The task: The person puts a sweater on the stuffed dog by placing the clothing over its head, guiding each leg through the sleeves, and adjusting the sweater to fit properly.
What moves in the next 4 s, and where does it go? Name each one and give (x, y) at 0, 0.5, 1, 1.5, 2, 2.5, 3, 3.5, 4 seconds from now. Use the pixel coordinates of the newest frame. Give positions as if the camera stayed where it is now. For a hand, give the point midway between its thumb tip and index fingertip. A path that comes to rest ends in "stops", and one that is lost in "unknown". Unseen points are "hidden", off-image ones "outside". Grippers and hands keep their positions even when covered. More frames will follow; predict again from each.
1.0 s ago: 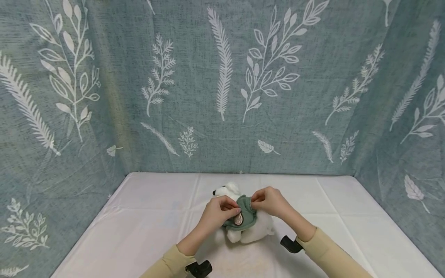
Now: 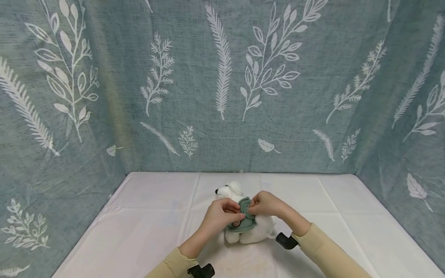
left hand: (234, 208) (238, 208) (237, 210) (239, 212) (237, 212) (233, 221) (228, 221) (223, 217) (230, 209)
right hand: (242, 210) (241, 209) (247, 205) (246, 206) (248, 205) (251, 205) (246, 208) (247, 207) (248, 202)

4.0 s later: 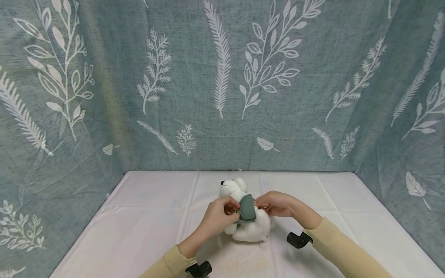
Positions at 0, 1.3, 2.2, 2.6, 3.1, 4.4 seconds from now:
small green sweater: (246, 208) (238, 208) (237, 211) stops
left hand: (230, 209) (221, 207) (229, 202) (231, 200) (222, 196) (217, 220)
right hand: (248, 202) (244, 206) (239, 213) (243, 215) (242, 214) (241, 199)

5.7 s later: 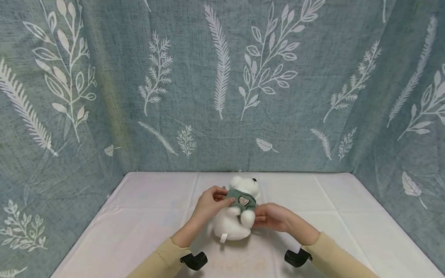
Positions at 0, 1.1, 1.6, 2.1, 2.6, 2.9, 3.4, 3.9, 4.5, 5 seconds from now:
white stuffed dog: (236, 210) (242, 216) (239, 216) (241, 223) stops
small green sweater: (241, 201) (246, 206) (239, 203) (239, 211) (238, 211) (239, 211) (240, 209) (239, 209) (240, 212) (240, 213)
left hand: (222, 194) (225, 197) (223, 203) (220, 212) (218, 206) (220, 203) (221, 200) (218, 195) (227, 208) (230, 207)
right hand: (241, 211) (247, 207) (241, 201) (239, 195) (241, 206) (243, 203) (250, 205) (244, 196) (236, 209) (236, 203)

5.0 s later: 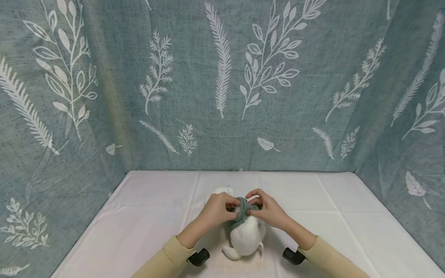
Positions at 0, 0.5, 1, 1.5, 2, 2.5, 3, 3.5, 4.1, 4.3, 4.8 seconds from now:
right hand: (237, 202) (237, 207) (239, 210) (247, 218) (247, 220) (244, 214) (247, 220) (239, 214) (239, 215) (240, 217) (242, 209)

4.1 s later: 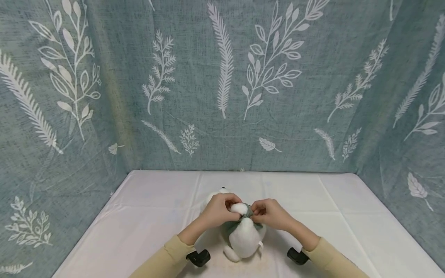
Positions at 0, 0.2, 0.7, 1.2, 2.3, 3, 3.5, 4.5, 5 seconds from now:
white stuffed dog: (239, 224) (239, 224) (240, 224) (240, 224) (244, 210) (247, 192) (245, 199) (244, 201) (244, 203)
small green sweater: (244, 215) (244, 217) (243, 217) (236, 217) (248, 211) (248, 204) (246, 214) stops
left hand: (233, 208) (232, 207) (232, 205) (218, 207) (225, 195) (227, 193) (224, 200) (228, 180) (228, 180)
right hand: (240, 215) (242, 217) (243, 209) (244, 198) (248, 202) (249, 198) (250, 206) (238, 181) (241, 184)

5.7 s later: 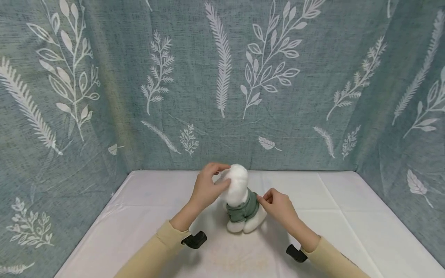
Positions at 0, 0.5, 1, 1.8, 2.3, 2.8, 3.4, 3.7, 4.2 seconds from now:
left hand: (223, 173) (231, 179) (228, 179) (231, 180) (231, 181) (224, 170) (219, 169) (217, 171) (215, 178)
right hand: (250, 198) (251, 208) (258, 205) (258, 198) (243, 192) (247, 186) (231, 186) (228, 186) (238, 185)

